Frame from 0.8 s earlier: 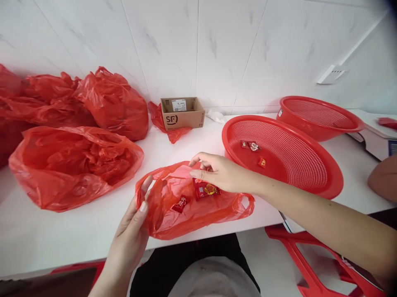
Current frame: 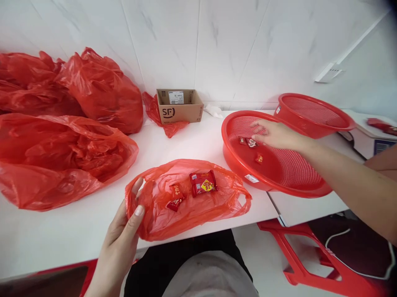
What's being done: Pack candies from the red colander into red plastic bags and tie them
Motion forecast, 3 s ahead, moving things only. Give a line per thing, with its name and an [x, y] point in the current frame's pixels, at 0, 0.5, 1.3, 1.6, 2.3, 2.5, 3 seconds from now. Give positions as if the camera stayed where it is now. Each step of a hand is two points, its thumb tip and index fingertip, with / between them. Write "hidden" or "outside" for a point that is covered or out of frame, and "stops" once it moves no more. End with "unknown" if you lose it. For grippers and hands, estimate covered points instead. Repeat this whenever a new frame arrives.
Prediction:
dark red and white wrapped candies: [247, 142] [246, 142] [194, 180] [194, 178] [192, 183] [186, 197] [186, 197]
right hand: [253, 136]/[249, 127] [243, 148]/[238, 137] [198, 191]/[175, 169] [200, 188]/[178, 165] [190, 188]/[177, 170] [204, 165]/[195, 158] [259, 169]/[262, 169]

